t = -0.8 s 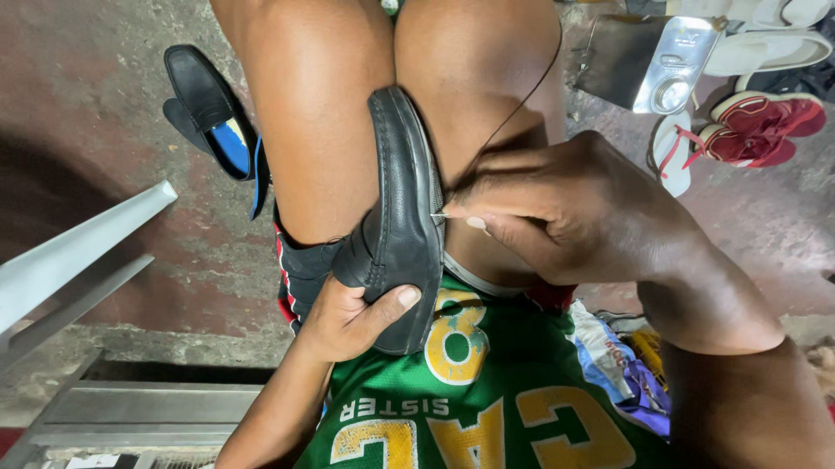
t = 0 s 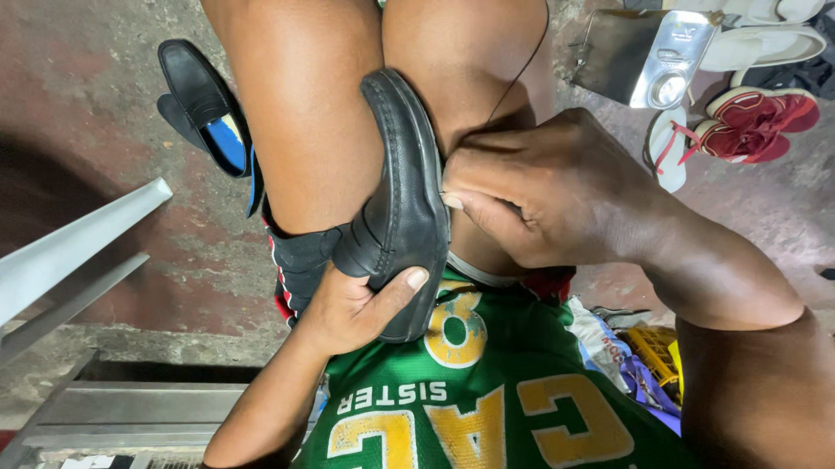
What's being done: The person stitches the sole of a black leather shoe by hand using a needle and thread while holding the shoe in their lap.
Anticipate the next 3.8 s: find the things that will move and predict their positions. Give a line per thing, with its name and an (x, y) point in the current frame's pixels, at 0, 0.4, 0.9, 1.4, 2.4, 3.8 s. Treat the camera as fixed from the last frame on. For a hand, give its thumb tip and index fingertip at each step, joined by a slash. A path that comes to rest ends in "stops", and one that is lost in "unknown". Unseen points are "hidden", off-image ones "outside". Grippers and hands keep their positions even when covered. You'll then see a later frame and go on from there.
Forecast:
black leather loafer: (402, 208) (406, 206) (418, 205) (415, 200) (427, 216) (484, 246)
stitching needle with black thread: (446, 195) (481, 188) (495, 187) (482, 191) (471, 164) hidden
left hand: (415, 277)/(424, 246) (226, 269)/(253, 283) (344, 251)/(324, 245) (353, 259)/(371, 266) (446, 234)/(445, 200) (514, 180)/(520, 168)
right hand: (465, 196)/(464, 194) (495, 193)/(480, 185) (510, 193)/(500, 182) (499, 197)/(486, 186) (491, 175)/(474, 165) (518, 234)/(532, 199)

